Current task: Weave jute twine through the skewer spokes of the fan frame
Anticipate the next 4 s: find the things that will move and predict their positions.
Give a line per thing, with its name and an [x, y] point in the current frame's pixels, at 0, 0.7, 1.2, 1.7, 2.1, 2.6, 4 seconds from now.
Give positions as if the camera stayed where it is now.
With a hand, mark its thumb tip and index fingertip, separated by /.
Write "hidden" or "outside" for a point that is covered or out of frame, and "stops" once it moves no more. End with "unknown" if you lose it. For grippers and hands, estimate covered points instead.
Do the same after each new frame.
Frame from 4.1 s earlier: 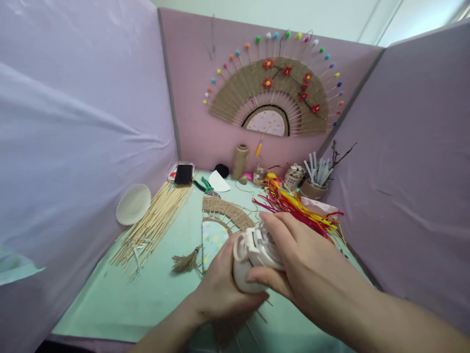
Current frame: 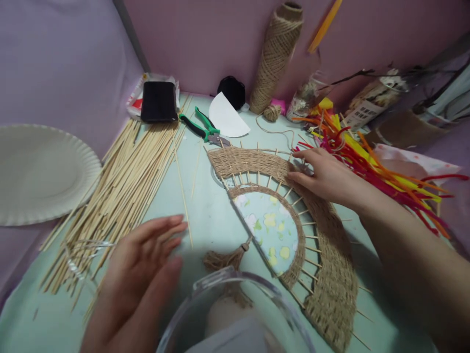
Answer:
woven jute fan with blue floral center: [294, 221] [283, 203] [263, 193] [266, 191] [266, 190] [266, 190] [263, 178]
strand of jute twine: [283, 134] [283, 134] [283, 134] [259, 116] [254, 115] [260, 111] [280, 124]
left hand: [187, 242]/[177, 214] [236, 146]/[247, 149] [202, 114]/[221, 115] [205, 117]/[222, 113] [209, 124]/[225, 115] [209, 124]/[224, 112] [199, 121]/[210, 110]
right hand: [289, 173]/[290, 157] [288, 154]/[284, 144] [278, 127]/[279, 123] [262, 110]/[255, 113] [260, 120]/[257, 124] [269, 115]/[268, 115] [286, 126]/[286, 128]

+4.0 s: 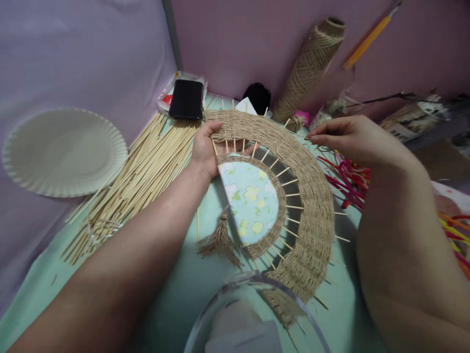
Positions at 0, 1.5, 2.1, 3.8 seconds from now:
woven jute fan with blue floral center: [276, 188] [276, 174] [276, 165] [280, 144]
strand of jute twine: [305, 138] hidden [322, 143] hidden
left hand: [224, 124]/[235, 114] [210, 117]/[225, 111] [211, 110]/[234, 110] [248, 135]/[256, 128]

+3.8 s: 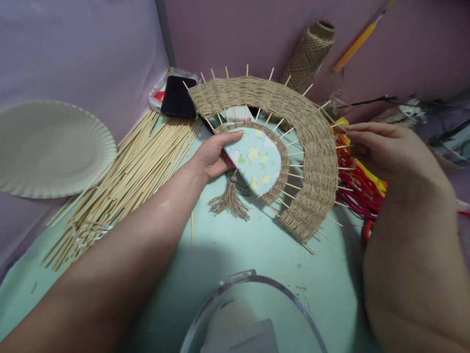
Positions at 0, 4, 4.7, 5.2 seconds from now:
white lidded drink bottle: [246, 324] hidden hidden [252, 12]
woven jute fan with blue floral center: [275, 142] [275, 179] stops
strand of jute twine: hidden [295, 154] [293, 149] [296, 144]

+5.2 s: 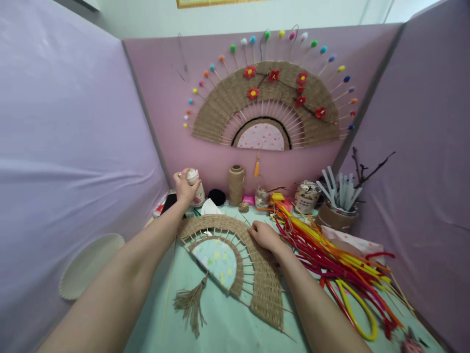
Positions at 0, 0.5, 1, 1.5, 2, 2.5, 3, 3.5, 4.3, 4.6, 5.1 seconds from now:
white lidded drink bottle: [195, 187] [192, 190] [184, 192] stops
woven jute fan with blue floral center: [234, 255] [234, 255] [234, 254] [217, 249] [214, 243] [215, 246] [220, 212] [214, 196] [206, 191] [206, 191] [202, 189]
strand of jute twine: [248, 224] [248, 224] [251, 219] [248, 210] [254, 210] [259, 217] [269, 201] [270, 194] [273, 197] [269, 207] [270, 208]
left hand: [199, 181]/[191, 170] [200, 198]/[186, 181] [198, 260]/[183, 249] [194, 258]/[199, 247] [189, 255]/[195, 243] [184, 258]/[193, 241] [189, 221]/[195, 211] [186, 202]/[190, 193] [177, 199]/[182, 190] stops
right hand: [250, 229]/[253, 233] [251, 228]/[254, 232] [252, 221]/[255, 225] [249, 213]/[253, 221] [263, 209]/[259, 211] [271, 220]/[264, 221] [275, 208]/[269, 203] [280, 200]/[274, 199] [282, 204]/[276, 202] [273, 212]/[267, 211] [274, 212]/[271, 216]

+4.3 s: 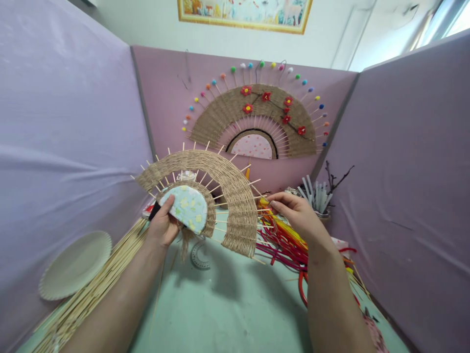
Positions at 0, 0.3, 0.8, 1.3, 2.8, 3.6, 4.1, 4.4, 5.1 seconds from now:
woven jute fan with blue floral center: [203, 190] [203, 190] [199, 188] [197, 187] [214, 220] [211, 294] [219, 296] stops
strand of jute twine: [263, 196] [260, 205] [261, 206] [259, 210] hidden hidden hidden hidden hidden
left hand: [175, 196]/[180, 189] [175, 197]/[181, 189] [174, 197]/[177, 188] [174, 196]/[179, 190] [182, 229]/[186, 222] [185, 286]/[189, 279] [163, 268]/[151, 246] [236, 219]/[232, 210] [229, 227]/[236, 209]
right hand: [270, 202]/[266, 201] [263, 208]/[257, 208] [264, 209]/[261, 214] [263, 212]/[259, 214] [260, 240]/[247, 235] [237, 224]/[234, 214] [248, 214]/[243, 203] [241, 223]/[238, 209] [238, 225]/[234, 218]

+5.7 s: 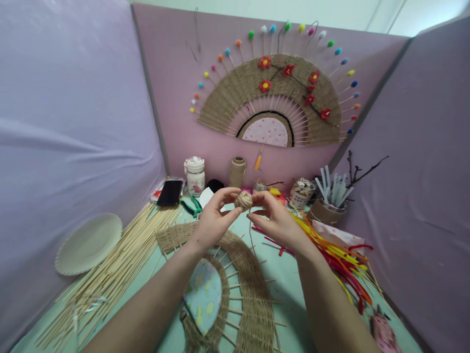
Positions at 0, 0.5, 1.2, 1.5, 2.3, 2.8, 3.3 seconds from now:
small ball of jute twine: [244, 201] [252, 210] [267, 188] [264, 191] [238, 205] [236, 205] [241, 206]
left hand: [241, 208]/[239, 193] [246, 213]/[246, 212] [242, 213]/[241, 208] [240, 224]/[244, 203] [237, 216]/[240, 195] [242, 205]/[234, 201] [245, 204]/[242, 201]
right hand: [249, 213]/[249, 202] [255, 217]/[251, 202] [275, 188]/[278, 183] [269, 195]/[269, 182] [250, 204]/[249, 208] [283, 202]/[284, 209] [248, 212]/[242, 205]

